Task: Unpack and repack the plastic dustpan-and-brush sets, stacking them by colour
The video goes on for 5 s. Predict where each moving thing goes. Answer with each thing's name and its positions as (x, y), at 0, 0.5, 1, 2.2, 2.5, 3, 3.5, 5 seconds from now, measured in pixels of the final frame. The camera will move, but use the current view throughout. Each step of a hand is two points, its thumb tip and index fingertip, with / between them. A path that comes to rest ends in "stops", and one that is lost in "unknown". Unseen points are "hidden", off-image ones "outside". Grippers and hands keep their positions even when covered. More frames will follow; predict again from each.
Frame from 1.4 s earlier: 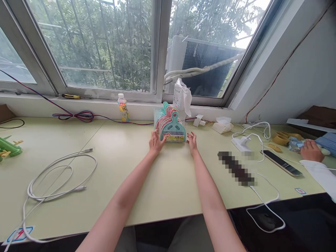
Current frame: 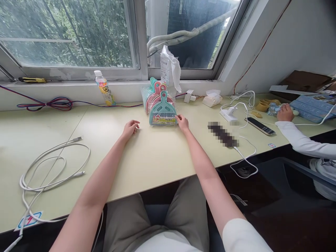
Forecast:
teal dustpan: (163, 112) (145, 116) (135, 115) (145, 123) (150, 120) (146, 122) (148, 132) (142, 129)
teal brush with blue bristles: (163, 111) (145, 116) (135, 115) (145, 122) (150, 119) (146, 121) (148, 132) (172, 124)
colourful label card: (164, 121) (149, 127) (140, 123) (152, 128) (157, 124) (154, 127) (197, 122) (196, 125)
clear plastic bag: (163, 113) (145, 119) (136, 117) (115, 115) (115, 120) (119, 119) stops
left hand: (139, 124)/(140, 124) (138, 121)/(142, 122) (128, 119)/(132, 118) (105, 121)/(115, 120) (108, 120)/(118, 119) (139, 125)/(142, 124) (139, 125)/(142, 129) (132, 119)/(135, 126)
right hand: (175, 116)/(175, 118) (159, 118)/(158, 119) (141, 135)/(143, 135) (157, 123)/(162, 117) (162, 122)/(166, 116) (159, 124)/(160, 118) (198, 124)/(198, 117) (169, 117)/(171, 120)

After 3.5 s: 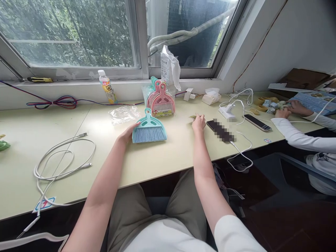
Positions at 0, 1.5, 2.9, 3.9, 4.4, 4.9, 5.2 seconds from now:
teal dustpan: (149, 129) (143, 125) (150, 137) (162, 139) (163, 139) (160, 132) (153, 125)
teal brush with blue bristles: (149, 128) (172, 121) (179, 131) (160, 140) (161, 140) (158, 132) (154, 125)
colourful label card: (195, 119) (195, 121) (195, 121) (195, 121) (195, 121) (195, 121) (188, 122)
left hand: (141, 122)/(143, 125) (134, 116)/(136, 123) (142, 129)/(138, 132) (145, 130)/(151, 125) (146, 132)/(149, 132) (157, 127)/(159, 126) (152, 126)/(151, 122)
right hand: (196, 121)/(196, 114) (169, 113)/(170, 117) (178, 125)/(181, 124) (155, 132)/(158, 132) (155, 133)/(158, 133) (157, 121)/(158, 123) (187, 117)/(192, 111)

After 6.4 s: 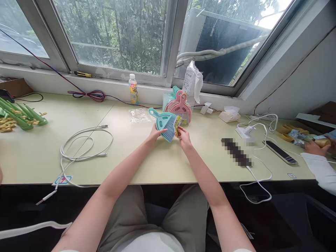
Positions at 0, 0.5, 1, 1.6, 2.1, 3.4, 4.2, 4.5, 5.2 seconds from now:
teal dustpan: (166, 124) (166, 123) (166, 122) (166, 123) (166, 122) (167, 128) (168, 122) (168, 121) (171, 118)
teal brush with blue bristles: (166, 124) (166, 123) (166, 122) (166, 123) (166, 121) (166, 127) (167, 122) (168, 120) (171, 118)
clear plastic bag: (140, 115) (140, 115) (140, 115) (140, 115) (140, 115) (136, 121) (151, 108) (152, 107) (168, 116)
left hand: (168, 130)/(162, 121) (170, 131)/(165, 120) (167, 130)/(164, 119) (167, 129)/(164, 120) (166, 129)/(164, 120) (146, 127)/(146, 127) (157, 120)/(147, 111) (159, 118)/(157, 116) (170, 127)/(172, 126)

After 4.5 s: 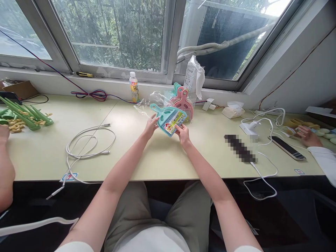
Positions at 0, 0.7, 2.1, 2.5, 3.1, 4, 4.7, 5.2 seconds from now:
teal dustpan: (170, 118) (172, 115) (172, 114) (164, 115) (167, 118) (170, 122) (171, 117) (169, 115)
teal brush with blue bristles: (169, 118) (172, 115) (171, 114) (163, 113) (166, 117) (170, 121) (171, 116) (169, 114)
colourful label card: (176, 122) (178, 123) (177, 120) (167, 119) (169, 124) (172, 129) (170, 126) (168, 125)
clear plastic bag: (153, 104) (169, 113) (172, 115) (167, 115) (167, 118) (171, 124) (171, 119) (169, 117)
left hand: (160, 116)/(159, 113) (172, 124)/(174, 123) (170, 123)/(169, 120) (156, 121)/(156, 117) unknown
right hand: (175, 124)/(176, 123) (176, 123)/(178, 122) (178, 120)/(179, 122) (186, 123)/(183, 115) (181, 125)/(177, 119) (180, 125)/(180, 122) (181, 125)/(183, 122) (177, 124)/(181, 119)

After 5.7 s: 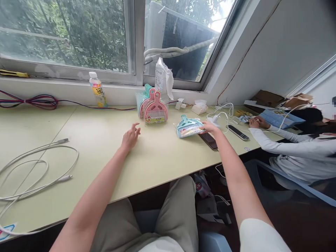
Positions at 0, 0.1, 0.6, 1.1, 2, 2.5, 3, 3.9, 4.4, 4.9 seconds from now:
teal dustpan: (188, 127) (188, 123) (185, 117) stops
teal brush with blue bristles: (188, 126) (188, 122) (185, 117) stops
colourful label card: (191, 132) (189, 127) (185, 121) stops
clear plastic bag: (189, 128) (188, 124) (185, 118) stops
pink dustpan: (156, 111) (156, 111) (156, 111) (156, 111) (156, 111) (154, 112) (140, 128) (143, 126) (141, 132) (155, 124)
pink brush with white bristles: (156, 111) (156, 111) (156, 111) (156, 111) (156, 111) (154, 112) (140, 127) (143, 126) (141, 131) (155, 123)
colourful label card: (156, 120) (156, 120) (156, 120) (156, 120) (156, 120) (154, 123) (144, 138) (150, 132) (149, 136) (163, 128)
clear plastic bag: (156, 113) (156, 113) (156, 113) (156, 113) (156, 113) (155, 113) (140, 131) (143, 127) (135, 122) (108, 121)
left hand: (140, 127)/(139, 124) (140, 128)/(141, 127) (141, 129)/(143, 133) (142, 131)/(143, 136) (141, 129)/(143, 135) (141, 129)/(143, 135) (135, 124)/(137, 121) (133, 122)/(137, 120) (123, 120)/(127, 121) (105, 122)/(95, 119)
right hand: (198, 128)/(198, 125) (197, 124)/(197, 122) (195, 115)/(196, 116) (177, 122)/(179, 121) (166, 112)/(167, 113) (162, 119)/(164, 120) (152, 128)/(156, 129) (152, 128)/(156, 129) (149, 131)/(153, 127) (160, 124)/(163, 123)

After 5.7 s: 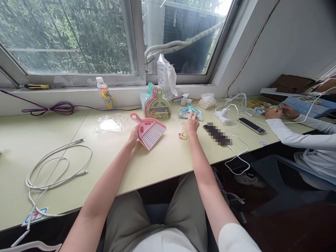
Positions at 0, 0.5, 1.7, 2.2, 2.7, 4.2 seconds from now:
pink dustpan: (150, 132) (157, 137) (136, 123) (145, 140) (142, 140) (164, 149)
pink brush with white bristles: (150, 131) (158, 136) (186, 118) (168, 135) (171, 135) (163, 147)
left hand: (139, 122)/(144, 126) (153, 125)/(157, 125) (126, 118)/(130, 121) (138, 131)/(135, 136) (134, 130)/(129, 137) (148, 137)/(155, 133)
right hand: (182, 120)/(185, 115) (154, 130)/(157, 130) (179, 111)/(174, 120) (167, 129)/(170, 131) (171, 129)/(173, 130) (157, 139)/(159, 139)

